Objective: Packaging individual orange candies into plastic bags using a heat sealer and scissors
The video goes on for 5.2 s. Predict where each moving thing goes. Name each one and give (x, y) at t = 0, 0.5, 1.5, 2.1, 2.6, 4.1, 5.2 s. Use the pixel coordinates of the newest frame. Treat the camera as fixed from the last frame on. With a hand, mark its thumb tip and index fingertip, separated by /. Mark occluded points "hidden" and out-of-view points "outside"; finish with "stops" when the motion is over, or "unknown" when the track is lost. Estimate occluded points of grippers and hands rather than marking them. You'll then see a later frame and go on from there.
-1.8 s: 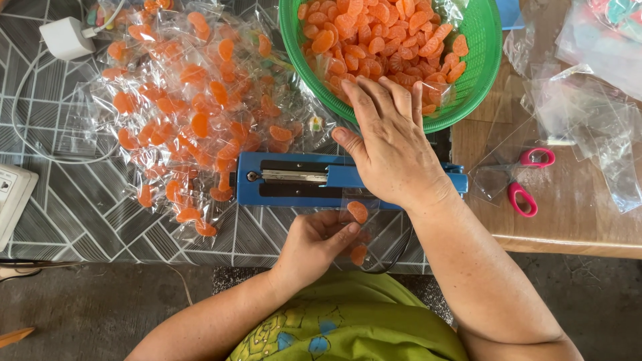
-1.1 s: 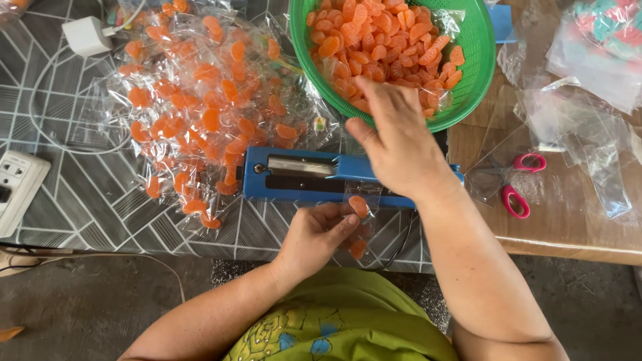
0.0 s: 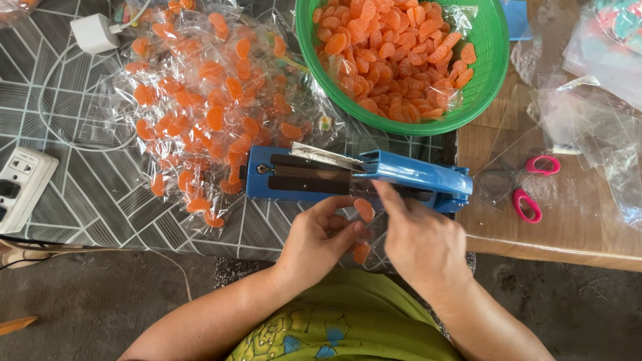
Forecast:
clear plastic sleeve with orange candies: (363, 224) (384, 218) (359, 225) (347, 227) (343, 230) (360, 245) (351, 227)
orange candy segment: hidden hidden hidden hidden (431, 135) (365, 239) hidden
left hand: (361, 226)/(364, 208) (375, 230)/(381, 184) (356, 192)/(363, 187) (362, 207)/(357, 212) (368, 210)/(358, 212) (371, 251)/(375, 241) (354, 220)/(366, 228)
right hand: (397, 212)/(376, 179) (404, 215)/(401, 186) (385, 236)/(380, 233) (416, 88)/(415, 77) (440, 135)/(437, 123) (373, 233)/(374, 203) (324, 247)/(339, 166)

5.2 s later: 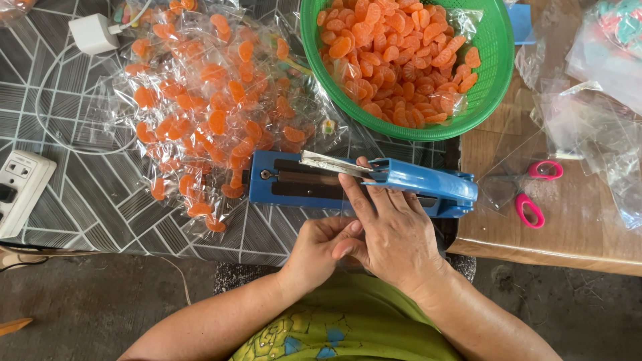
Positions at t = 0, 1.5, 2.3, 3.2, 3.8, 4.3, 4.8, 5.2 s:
clear plastic sleeve with orange candies: (356, 233) (362, 224) (361, 221) (360, 224) (362, 224) (356, 233) (361, 226) (373, 219)
left hand: (358, 225)/(370, 233) (364, 228)/(375, 221) (372, 242)/(378, 228) (369, 234)/(377, 227) (375, 223)/(383, 225) (365, 218)/(372, 236) (365, 218)/(373, 227) (370, 223)/(365, 214)
right hand: (330, 254)/(344, 171) (349, 134)/(358, 86) (346, 133)/(362, 86) (344, 133)/(364, 84) (403, 228)/(391, 215) (376, 214)/(350, 180) (411, 213)/(388, 186) (402, 218)/(383, 188)

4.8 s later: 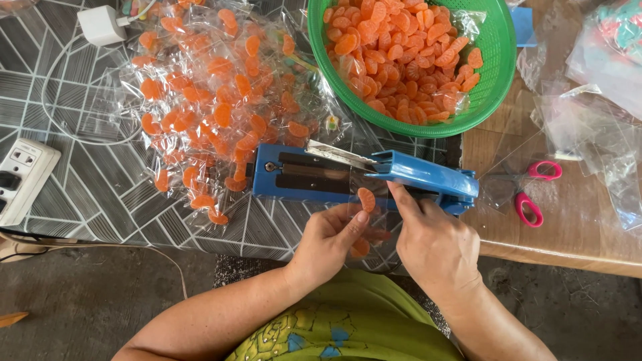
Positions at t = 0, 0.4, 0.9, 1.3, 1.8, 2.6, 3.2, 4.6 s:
pink-handled scissors: (523, 185) (523, 185) (523, 185) (523, 185) (534, 221) (409, 292) (404, 289) (404, 245)
clear plastic sleeve with orange candies: (365, 220) (378, 213) (352, 219) (350, 227) (349, 224) (376, 249) (381, 253) (360, 229)
orange candy segment: (366, 200) (377, 193) (355, 207) (353, 215) (350, 214) (377, 232) (384, 241) hidden
left hand: (370, 211)/(377, 221) (375, 215)/(370, 207) (345, 223)/(354, 203) (342, 241)/(358, 221) (341, 244)/(355, 214) (362, 273)/(385, 237) (367, 281)/(391, 247) (375, 246)/(363, 195)
right hand: (415, 207)/(393, 180) (406, 211)/(388, 182) (537, 217)/(547, 207) (531, 213)/(549, 183) (528, 246)/(550, 200) (405, 319)/(390, 283) (397, 316)/(390, 288) (369, 272)/(392, 217)

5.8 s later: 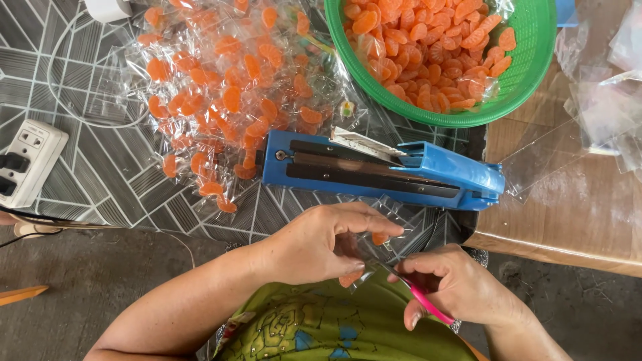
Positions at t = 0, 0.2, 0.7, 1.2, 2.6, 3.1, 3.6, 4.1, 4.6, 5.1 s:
pink-handled scissors: (406, 284) (405, 281) (400, 276) (620, 258) outside stops
clear plastic sleeve with orange candies: (370, 252) (373, 258) (375, 262) (244, 86) hidden hidden hidden hidden hidden hidden
clear plastic sleeve: (537, 160) (537, 160) (537, 160) (537, 160) (537, 160) (559, 154) (564, 171) (556, 191) (616, 281) (492, 266)
clear plastic sleeve: hidden hidden hidden hidden hidden (590, 125) (597, 124) (578, 175) stops
left hand: (359, 267)/(401, 237) (366, 272)/(405, 244) (362, 278)/(409, 247) (247, 116)/(254, 68) (376, 262)/(396, 230) (378, 269)/(399, 238) (392, 277)/(410, 250) (575, 282)/(572, 213) outside/(616, 209) (465, 258)/(475, 247)
right hand: (393, 325)/(420, 295) (394, 323)/(411, 290) (382, 313)/(403, 288) (559, 254)/(583, 232) (546, 162)/(546, 131) (562, 159)/(572, 147) (587, 156)/(587, 162) (564, 184)/(559, 192) (624, 261)/(638, 260) (430, 275)/(424, 273)

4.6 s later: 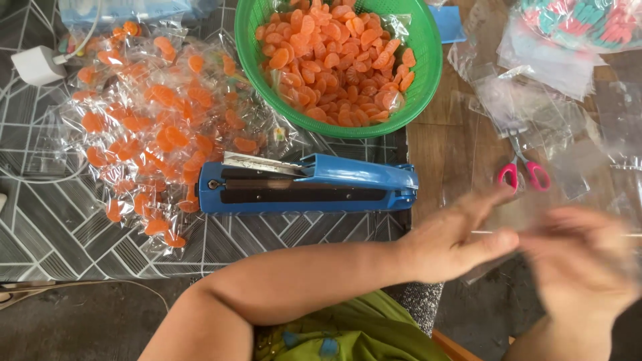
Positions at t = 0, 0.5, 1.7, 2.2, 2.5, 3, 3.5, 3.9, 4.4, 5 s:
clear plastic sleeve: (512, 246) (397, 247) (384, 235) (384, 233) (366, 250) (335, 235) (305, 247) (349, 287) (295, 297) (296, 296)
left hand: (513, 235)/(506, 184) (383, 247)/(398, 237) (314, 258)/(320, 259) (310, 263)/(305, 227) (357, 265)/(356, 241) (321, 235)/(324, 236) (299, 228)/(302, 260) (328, 322)/(355, 291) (259, 338)/(287, 301) (275, 318)/(296, 289)
right hand: (530, 229)/(538, 226) (362, 270)/(358, 269) (453, 208)/(464, 205) (455, 212)/(455, 221) (383, 247)/(391, 243) (434, 176)/(429, 168) (337, 289)/(320, 235) (357, 306)/(360, 307) (339, 321)/(304, 298) (329, 319)/(298, 306)

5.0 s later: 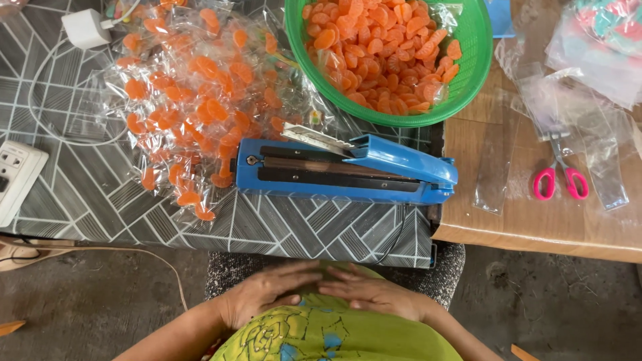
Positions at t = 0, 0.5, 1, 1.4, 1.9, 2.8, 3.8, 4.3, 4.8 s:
clear plastic sleeve: (319, 278) (324, 290) (393, 240) (377, 237) (341, 217) (365, 240) (381, 227) (314, 192) (339, 143)
orange candy segment: hidden hidden hidden hidden hidden (385, 208) hidden hidden (327, 204)
left hand: (298, 297)/(318, 271) (271, 306)/(281, 299) (384, 256)/(388, 227) (375, 225)/(373, 225) (336, 197)/(336, 203) (364, 224)/(371, 211) (358, 239)/(368, 230) (328, 244)/(332, 248) (334, 215)/(340, 217)
right hand: (353, 303)/(320, 288) (379, 304)/(352, 296) (402, 227)/(400, 217) (385, 224)/(390, 223) (404, 78)/(397, 70) (384, 214)/(388, 208) (404, 229)/(403, 224) (340, 223)/(330, 208) (319, 230)/(330, 160)

